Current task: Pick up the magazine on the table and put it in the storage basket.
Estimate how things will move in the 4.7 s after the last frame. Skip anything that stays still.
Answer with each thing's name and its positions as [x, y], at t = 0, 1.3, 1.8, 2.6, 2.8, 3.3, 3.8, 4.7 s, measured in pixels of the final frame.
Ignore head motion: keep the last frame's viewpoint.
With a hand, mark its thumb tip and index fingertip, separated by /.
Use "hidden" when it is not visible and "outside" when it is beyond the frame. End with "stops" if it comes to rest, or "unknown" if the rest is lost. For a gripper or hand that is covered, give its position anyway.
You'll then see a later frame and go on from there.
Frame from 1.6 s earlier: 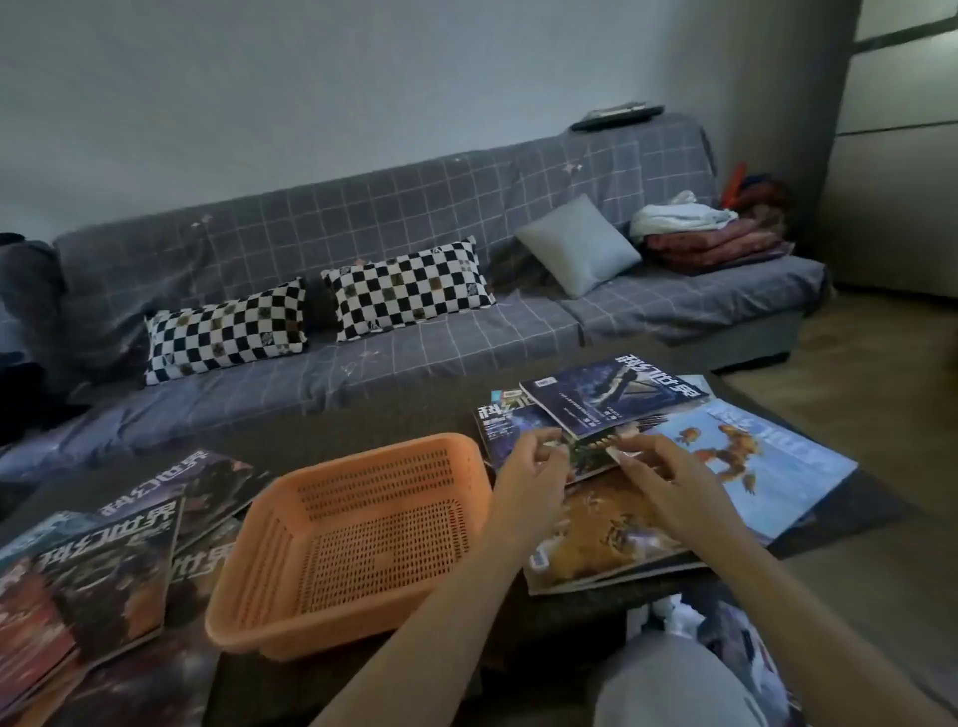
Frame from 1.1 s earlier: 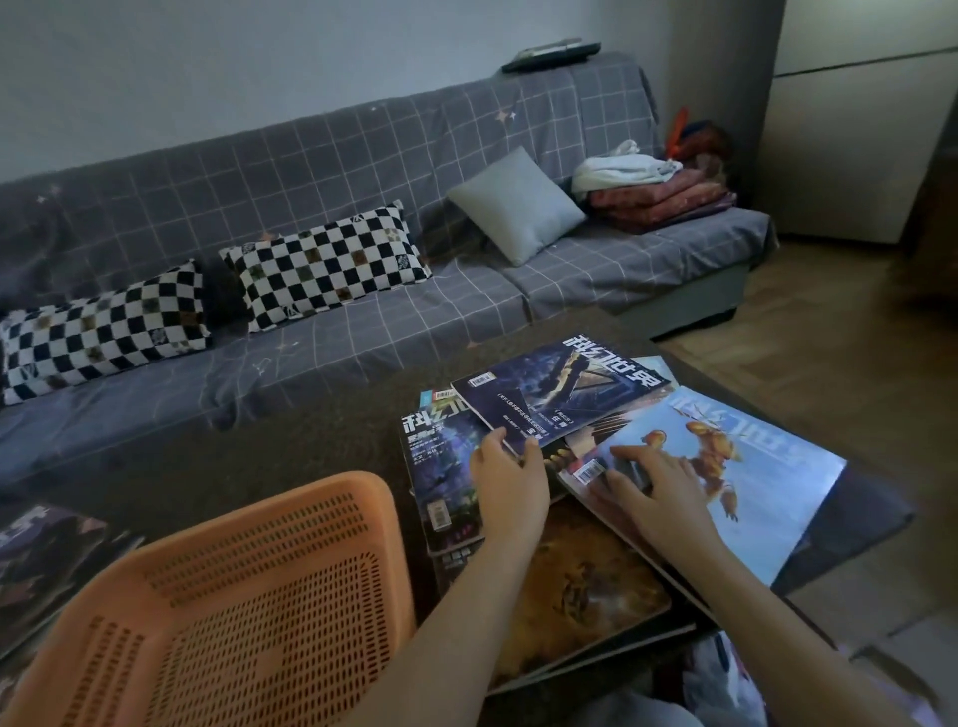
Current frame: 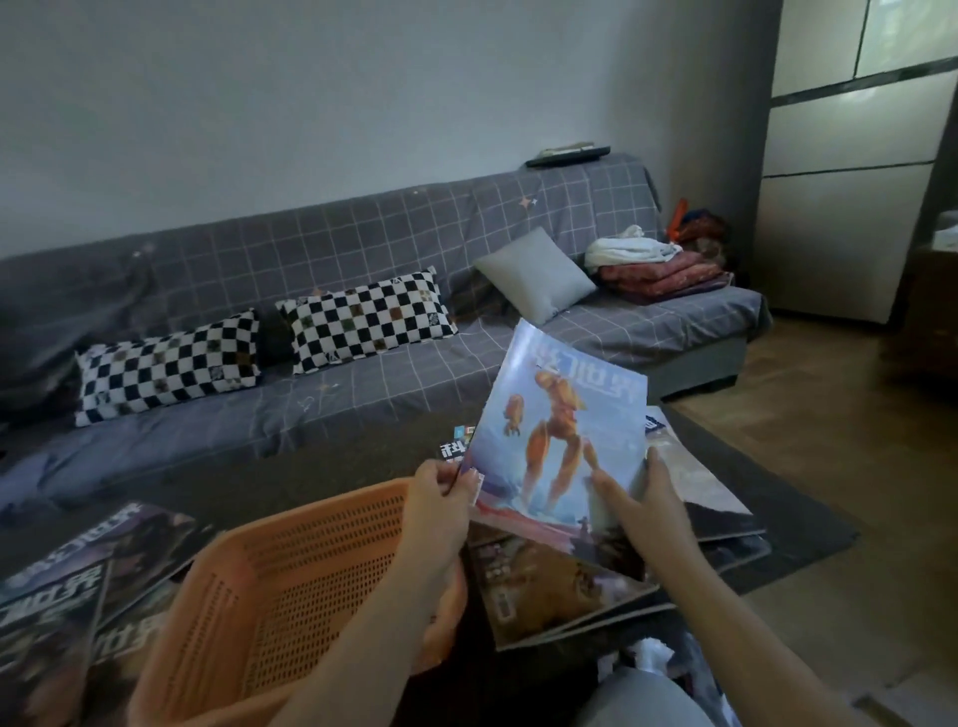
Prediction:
light blue magazine with orange robot cover: [560, 438] [340, 567] [334, 563] [317, 539] [317, 539] [317, 539] [317, 539] hidden
dark blue magazine with spacecraft cover: [571, 425] [571, 425] [571, 425] [571, 425] [572, 426] [575, 437] [544, 434] [335, 542]
left hand: [470, 469]/[466, 472] [265, 592]/[249, 585] [291, 546]/[272, 523] [495, 431]/[493, 432] [505, 419]/[487, 415] [530, 418]/[514, 436] [487, 442]/[483, 435] [256, 562]/[257, 548]
right hand: [592, 468]/[632, 446] [385, 545]/[405, 513] [369, 522]/[384, 509] [552, 441]/[560, 440] [566, 438]/[576, 436] [588, 443]/[611, 437] [592, 447]/[596, 444] [378, 522]/[381, 487]

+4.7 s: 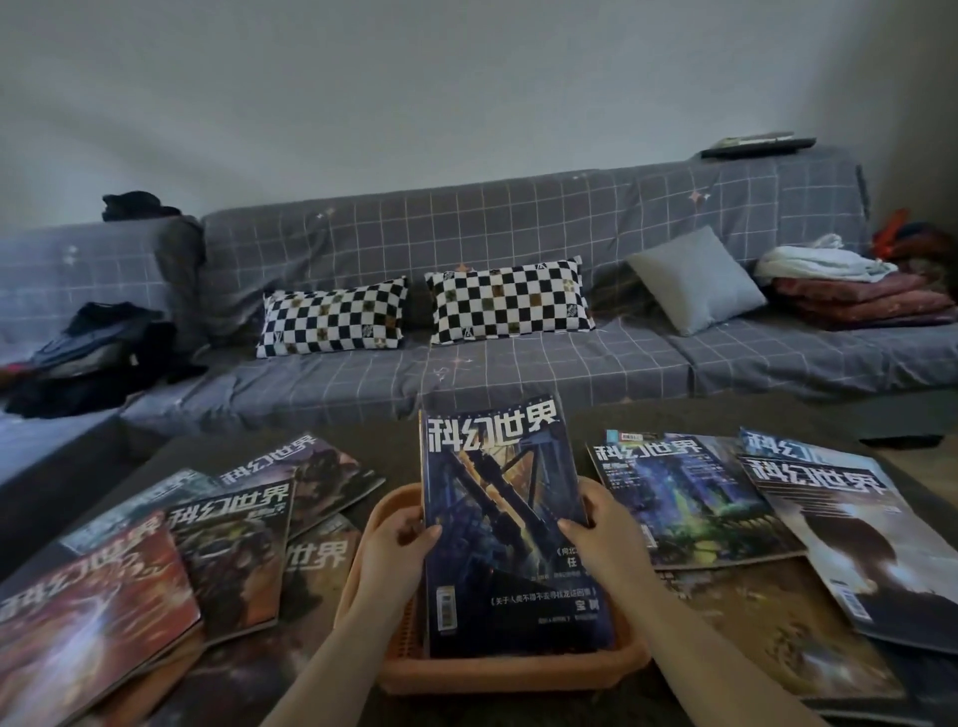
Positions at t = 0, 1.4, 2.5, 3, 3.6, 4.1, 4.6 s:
dark blue magazine with spacecraft cover: [506, 525] [500, 544] [489, 535] stops
magazine with purple and green forest cover: [692, 498] [692, 498] [692, 498] [691, 496] [703, 495] [707, 487] [720, 463]
left hand: [436, 523]/[437, 510] [427, 536]/[420, 521] [673, 499]/[658, 475] [696, 500]/[644, 469] [669, 500]/[644, 484] [672, 492]/[659, 490] [685, 480]/[667, 443]
right hand: [556, 518]/[559, 481] [554, 534]/[552, 549] [749, 519]/[743, 507] [755, 518]/[771, 535] [767, 518]/[789, 531] [777, 523]/[792, 529] [777, 508]/[786, 515]

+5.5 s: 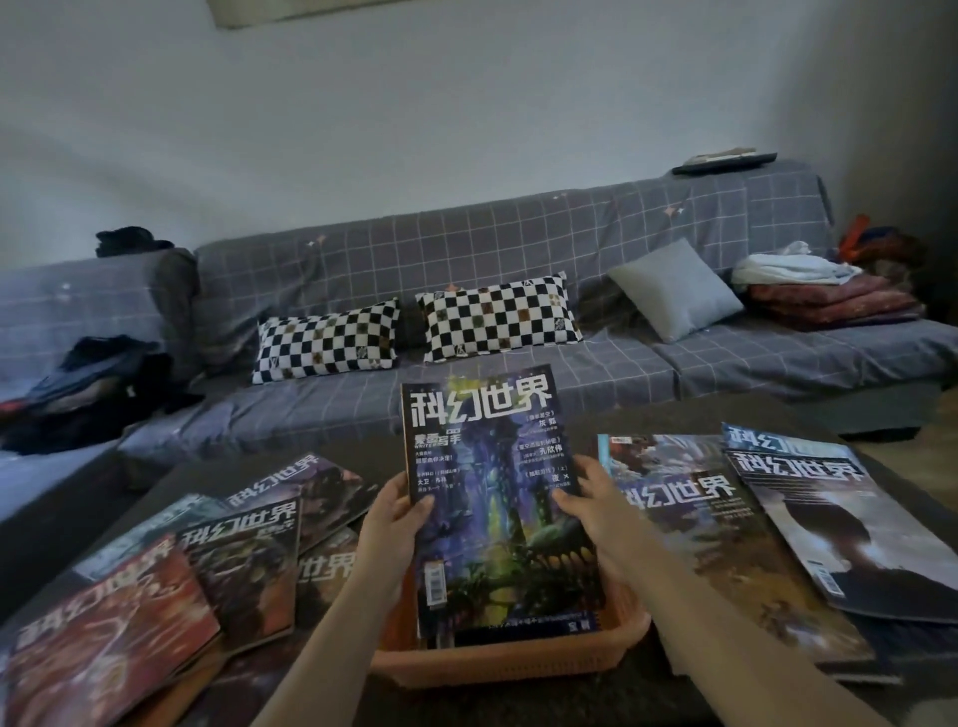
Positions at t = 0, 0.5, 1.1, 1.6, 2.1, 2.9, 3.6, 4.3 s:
magazine with purple and green forest cover: [497, 498] [507, 536] [502, 543] [501, 543] [502, 542] [489, 540] stops
left hand: [430, 502]/[428, 478] [443, 523]/[448, 507] [433, 523]/[434, 509] [434, 528]/[436, 510] [440, 525]/[441, 514] [623, 517]/[625, 498] [705, 582]/[663, 544] [714, 601]/[667, 556]
right hand: [549, 493]/[553, 463] [559, 516]/[558, 490] [554, 522]/[546, 510] [553, 521]/[546, 526] [547, 520]/[544, 531] [694, 518]/[692, 512] [817, 614]/[830, 621] [826, 619]/[816, 598]

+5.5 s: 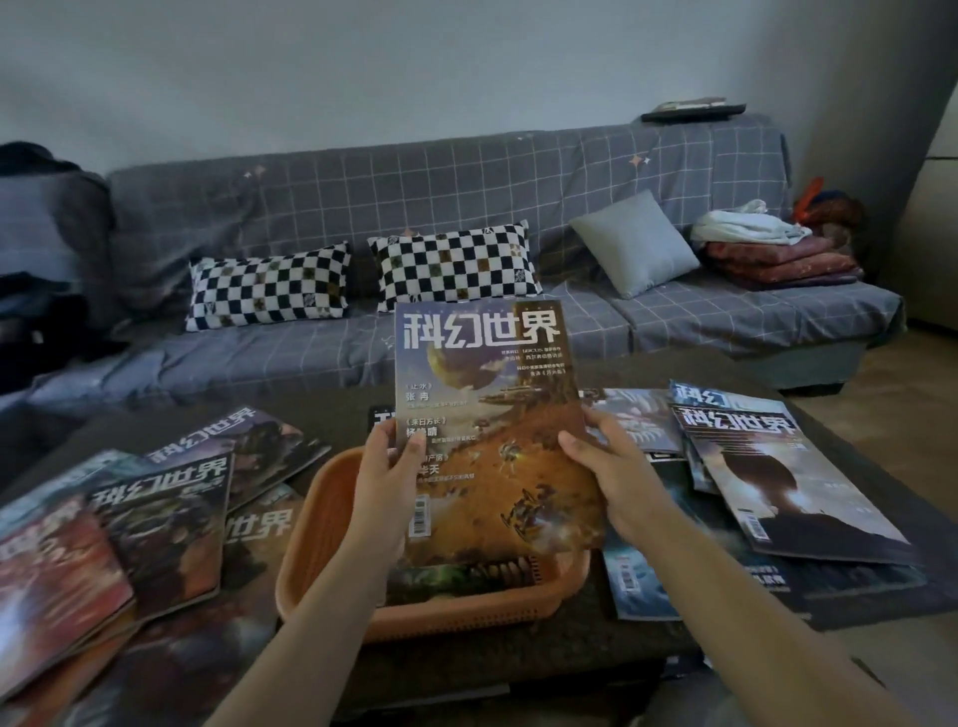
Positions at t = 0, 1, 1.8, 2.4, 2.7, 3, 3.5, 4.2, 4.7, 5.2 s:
magazine with orange desert and planet cover: [494, 430] [442, 497] [444, 499] [440, 498] [440, 498] [440, 498] [440, 498] [440, 498] [440, 498] hidden
magazine with dark round silhouette cover: [781, 480] [781, 480] [781, 480] [781, 480] [781, 480] [781, 480] [778, 480] [646, 441] [469, 448] [453, 493]
left hand: [416, 433]/[423, 425] [364, 477]/[367, 468] [373, 482]/[382, 514] [470, 461]/[458, 440] [605, 463]/[603, 450] [687, 490]/[689, 486] [763, 500]/[725, 494] [573, 485]/[572, 460] [382, 454]/[388, 425] [372, 467]/[374, 451]
right hand: [554, 434]/[559, 414] [497, 482]/[505, 475] [493, 473]/[490, 480] [520, 464]/[522, 435] [645, 467]/[646, 441] [761, 501]/[759, 483] [812, 528]/[807, 512] [724, 458]/[727, 437] [529, 432]/[537, 404] [504, 470]/[509, 434]

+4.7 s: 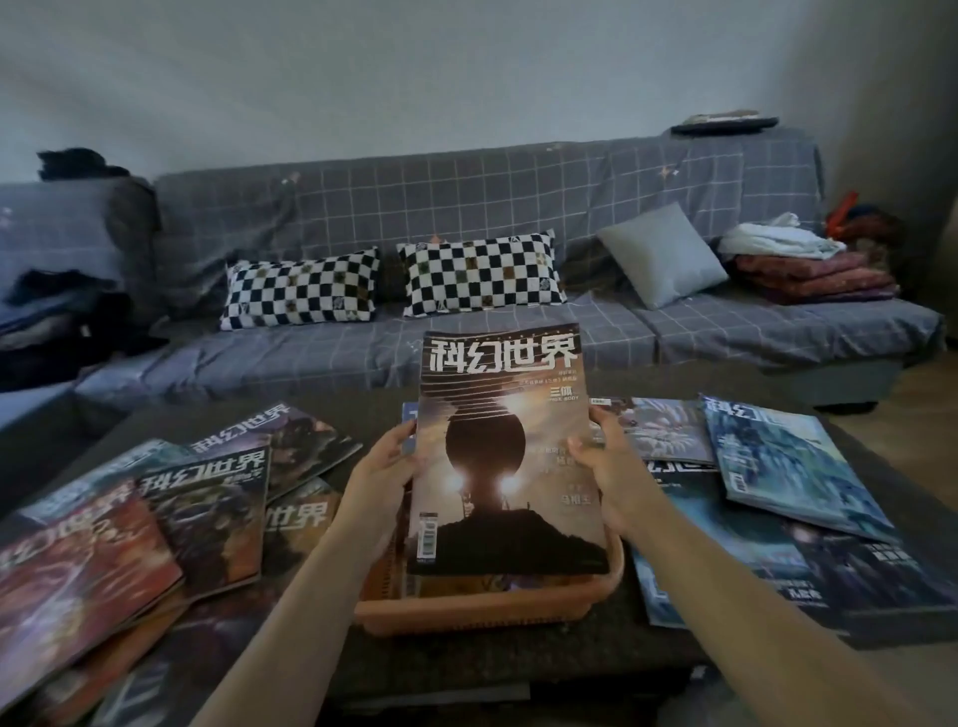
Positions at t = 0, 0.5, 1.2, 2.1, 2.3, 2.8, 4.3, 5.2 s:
magazine with dark round silhouette cover: [503, 450] [484, 493] [478, 498] [464, 499] [464, 499] [464, 499] hidden hidden
teal magazine with waterfall landscape cover: [789, 465] [789, 465] [789, 465] [789, 465] [789, 465] [785, 462] [482, 464] [479, 492]
left hand: [422, 451]/[427, 424] [408, 464]/[410, 449] [393, 472]/[396, 458] [634, 446]/[624, 423] [691, 458]/[682, 441] [744, 480]/[731, 482] [417, 480]/[409, 463] [397, 487]/[400, 474]
right hand: [565, 436]/[572, 409] [536, 473]/[541, 438] [527, 481]/[526, 462] [689, 455]/[677, 444] [764, 473]/[756, 465] [824, 512]/[837, 504] [542, 490]/[544, 452] [531, 486]/[527, 491]

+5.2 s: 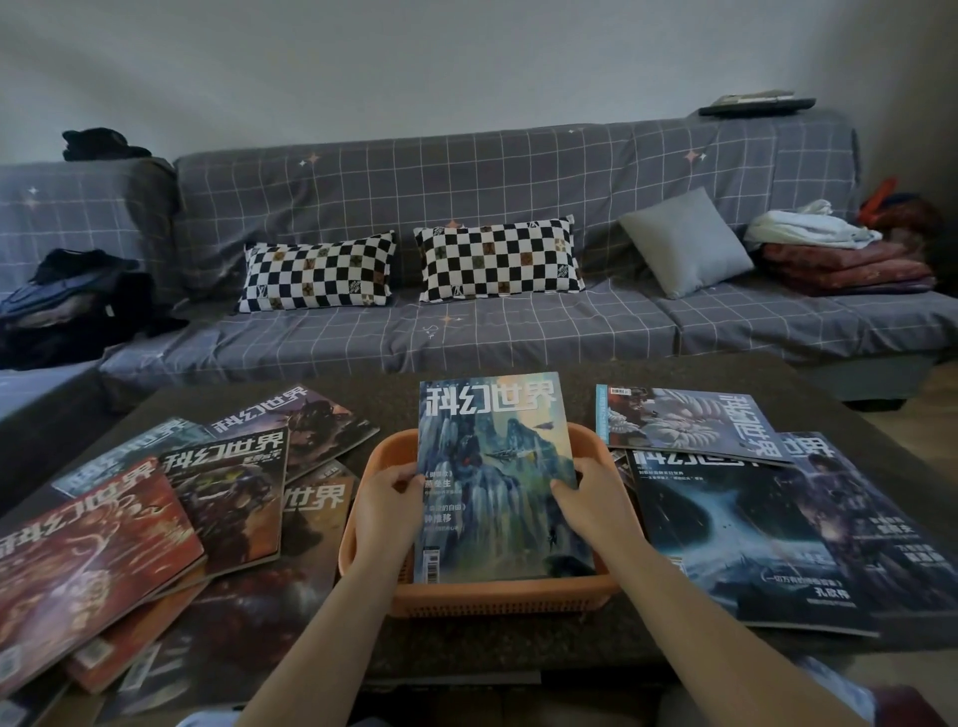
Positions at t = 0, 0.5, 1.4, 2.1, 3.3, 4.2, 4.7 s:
teal magazine with waterfall landscape cover: [498, 480] [499, 480] [477, 469] [477, 469] [477, 469] [477, 469] hidden
lavender magazine with white shell shapes cover: [689, 423] [689, 423] [689, 423] [690, 420] [761, 492] [502, 454] [497, 487]
left hand: [417, 471]/[419, 458] [428, 468]/[424, 455] [650, 402]/[647, 391] [715, 426]/[693, 395] [655, 382]/[656, 386] [425, 404]/[438, 403] [420, 437]/[419, 443]
right hand: [552, 475]/[548, 480] [549, 469]/[553, 463] [719, 428]/[717, 415] [765, 438]/[777, 448] [888, 353]/[858, 386] [556, 425]/[562, 404] [549, 448]/[564, 416]

